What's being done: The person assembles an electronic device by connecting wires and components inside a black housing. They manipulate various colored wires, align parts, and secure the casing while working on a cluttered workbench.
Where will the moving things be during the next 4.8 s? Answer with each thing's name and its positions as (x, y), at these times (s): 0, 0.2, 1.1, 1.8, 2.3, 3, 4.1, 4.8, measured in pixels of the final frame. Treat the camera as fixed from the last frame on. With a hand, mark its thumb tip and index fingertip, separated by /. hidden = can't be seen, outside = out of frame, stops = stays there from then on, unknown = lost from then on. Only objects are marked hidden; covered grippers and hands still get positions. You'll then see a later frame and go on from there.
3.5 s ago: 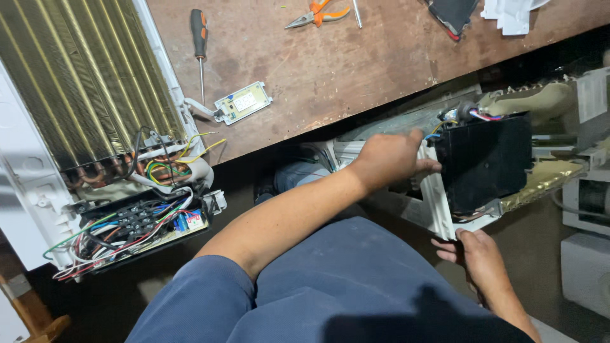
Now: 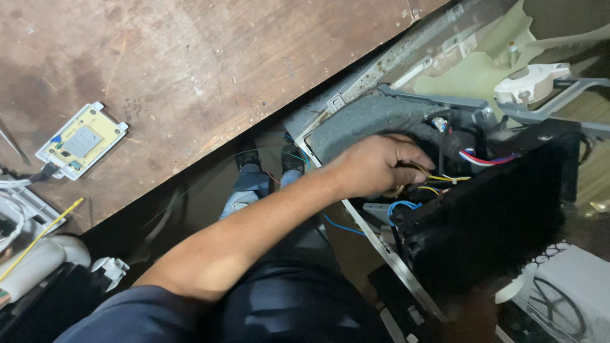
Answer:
black plastic control box: (491, 219) (491, 219) (491, 219) (491, 219) (483, 244) (494, 231) (546, 251) (589, 260)
white air conditioner chassis with grey insulation: hidden (394, 167) (377, 191) (383, 189) (399, 213) stops
blue and yellow wires: (424, 189) (417, 185) (401, 184) (405, 190) (426, 188) (421, 204) hidden (499, 223)
left hand: (425, 184)/(433, 170) (415, 179)/(417, 172) (380, 199)/(386, 203) (400, 202)/(401, 207) (432, 221)/(404, 215) (411, 233)/(392, 228) (508, 238)/(455, 239) (518, 235)/(482, 225)

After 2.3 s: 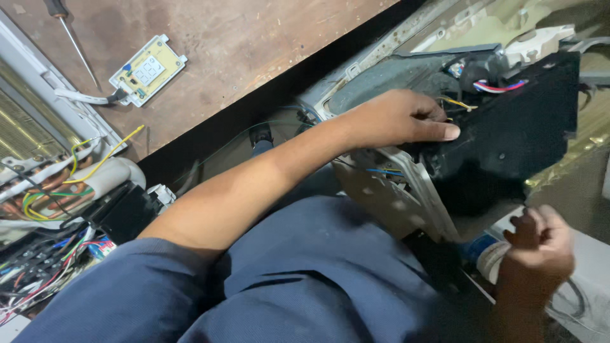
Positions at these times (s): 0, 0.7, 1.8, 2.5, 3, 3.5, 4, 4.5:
black plastic control box: (500, 148) (492, 142) (526, 139) (562, 135) (543, 122) (563, 109) (555, 109) (550, 115)
blue and yellow wires: (452, 107) (444, 120) hidden (517, 127) (472, 128) (467, 130) (452, 134) (450, 136)
left hand: (456, 134)/(429, 141) (436, 151)/(419, 149) (522, 137)/(475, 155) (532, 122)/(498, 139) (471, 162)/(455, 155) (457, 159)/(448, 159) (448, 161)/(437, 170) (426, 171)/(420, 145)
right hand: (522, 222)/(533, 212) (496, 213)/(502, 191) (591, 174)/(561, 139) outside/(584, 128) outside/(582, 133) (609, 179)/(597, 133) (588, 184)/outside (577, 192)/outside

